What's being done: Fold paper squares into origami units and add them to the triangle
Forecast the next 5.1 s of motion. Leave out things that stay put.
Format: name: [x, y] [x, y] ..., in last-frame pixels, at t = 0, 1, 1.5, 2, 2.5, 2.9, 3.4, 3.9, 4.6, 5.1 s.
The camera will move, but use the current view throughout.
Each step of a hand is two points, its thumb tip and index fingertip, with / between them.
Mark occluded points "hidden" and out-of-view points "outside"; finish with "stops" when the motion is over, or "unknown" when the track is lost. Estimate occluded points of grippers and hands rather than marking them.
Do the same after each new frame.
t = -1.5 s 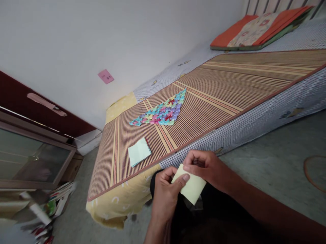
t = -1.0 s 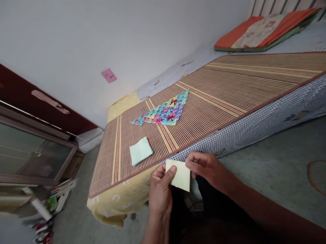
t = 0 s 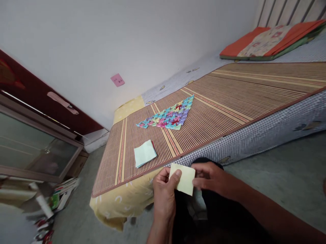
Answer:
pale yellow origami paper: [183, 178] [186, 174] [181, 171] stops
left hand: [181, 170]/[180, 177] [193, 178]/[188, 169] [187, 172]/[184, 169] [186, 173]/[185, 171] [185, 172]/[184, 169] [184, 172]/[184, 175] [186, 172]/[185, 174] [186, 175]/[185, 177] [186, 173]/[187, 168] [187, 173]/[185, 166]
right hand: [189, 185]/[188, 185] [188, 162]/[191, 168] [191, 163]/[188, 155] [191, 168]/[187, 169] [191, 171]/[184, 165] [192, 171]/[186, 164] [192, 171]/[187, 165] [189, 172]/[184, 164] [185, 168]/[186, 172] [183, 167]/[183, 171]

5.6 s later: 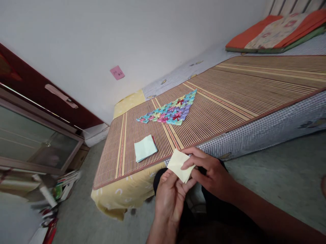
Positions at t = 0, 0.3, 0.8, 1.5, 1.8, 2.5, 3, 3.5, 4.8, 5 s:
pale yellow origami paper: [180, 165] [180, 165] [178, 164] [179, 166] [180, 168] [172, 166] stops
left hand: [183, 166]/[180, 155] [176, 167]/[178, 157] [184, 168]/[176, 156] [185, 165]/[188, 165] [185, 169]/[184, 168] [176, 162]/[171, 159] [177, 163]/[172, 157] [176, 163]/[172, 158] [174, 162]/[173, 161] [174, 162]/[171, 162]
right hand: [193, 168]/[184, 172] [193, 167]/[183, 171] [188, 160]/[185, 158] [181, 164]/[184, 165] [179, 167]/[186, 166] [187, 163]/[187, 165] [187, 164]/[186, 165] [187, 165]/[187, 167] stops

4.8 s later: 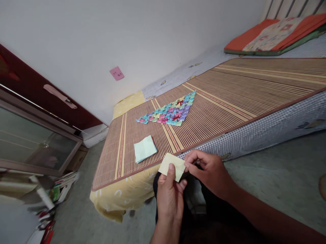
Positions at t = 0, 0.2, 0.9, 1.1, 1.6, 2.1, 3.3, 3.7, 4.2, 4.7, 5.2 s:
pale yellow origami paper: [173, 167] [172, 167] [168, 167] [171, 168] [178, 164] [186, 169] [185, 168] [184, 167] [183, 165] [186, 169] [186, 170]
left hand: [175, 162]/[173, 162] [174, 162]/[171, 163] [172, 163]/[169, 162] [177, 165]/[176, 164] [179, 165]/[174, 163] [184, 168]/[187, 169] [181, 175]/[181, 176] [173, 171]/[180, 175] [179, 169]/[178, 164] [180, 166]/[182, 167] [179, 166]/[180, 170]
right hand: [186, 163]/[188, 168] [187, 163]/[188, 168] [181, 167]/[182, 166] [179, 163]/[178, 162] [182, 161]/[189, 166] [182, 166]/[184, 169] [182, 167]/[182, 170] [182, 165]/[185, 171] [185, 166]/[188, 172] [184, 168]/[188, 175] [183, 168]/[188, 176]

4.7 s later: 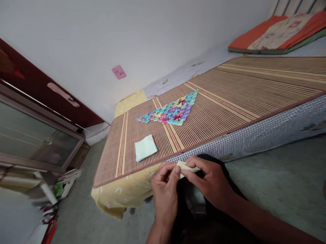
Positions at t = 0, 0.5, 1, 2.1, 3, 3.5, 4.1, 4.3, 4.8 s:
pale yellow origami paper: [186, 169] [186, 170] [187, 172] [194, 174] [179, 166] [186, 170] [189, 171] [190, 172] [188, 174]
left hand: [180, 166]/[182, 167] [179, 166]/[180, 170] [180, 167]/[180, 173] [189, 170]/[185, 177] [177, 165]/[174, 171] [181, 166]/[180, 172] [185, 168]/[183, 174] [191, 172]/[183, 174] [191, 172]/[184, 173]
right hand: [184, 168]/[188, 175] [183, 168]/[187, 176] [184, 170]/[190, 176] [188, 160]/[198, 169] [187, 179]/[194, 185] [189, 163]/[193, 169] [193, 166]/[189, 165] [194, 167]/[189, 166] [191, 171]/[187, 170]

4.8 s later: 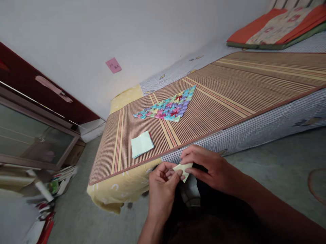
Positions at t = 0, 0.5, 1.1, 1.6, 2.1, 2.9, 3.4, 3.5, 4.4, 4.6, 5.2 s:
left hand: [187, 169]/[179, 170] [187, 171]/[180, 170] [185, 169]/[177, 166] [182, 169]/[172, 169] [186, 170]/[179, 171] [184, 170]/[184, 173] [180, 168]/[181, 173] [180, 168]/[181, 172] [180, 166]/[176, 161] [182, 165]/[180, 165] [180, 164]/[180, 170]
right hand: [187, 167]/[182, 167] [189, 168]/[184, 168] [188, 170]/[186, 166] [188, 169]/[188, 166] [185, 171]/[188, 175] [186, 168]/[189, 175] [186, 174]/[188, 174] [187, 174]/[188, 174] [189, 157]/[185, 157] [191, 151]/[184, 147] [181, 164]/[191, 170]

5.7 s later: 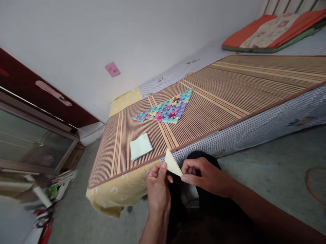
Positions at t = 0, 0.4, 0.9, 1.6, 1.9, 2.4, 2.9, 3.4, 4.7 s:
pale yellow origami paper: [172, 164] [174, 167] [179, 169] [182, 174] [180, 172] [180, 172] [181, 175] [185, 175] [173, 173]
left hand: [168, 161]/[169, 166] [169, 162]/[172, 168] [172, 163]/[175, 170] [174, 164]/[180, 163] [182, 167]/[180, 161] [178, 166]/[170, 158] [180, 167]/[174, 166] [182, 179]/[183, 174] [169, 169]/[168, 172]
right hand: [181, 178]/[188, 182] [181, 173]/[188, 178] [181, 171]/[183, 170] [181, 166]/[176, 171] [182, 165]/[175, 164] [182, 163]/[181, 166] [178, 167]/[182, 171] [178, 161]/[184, 167] [176, 168]/[182, 175]

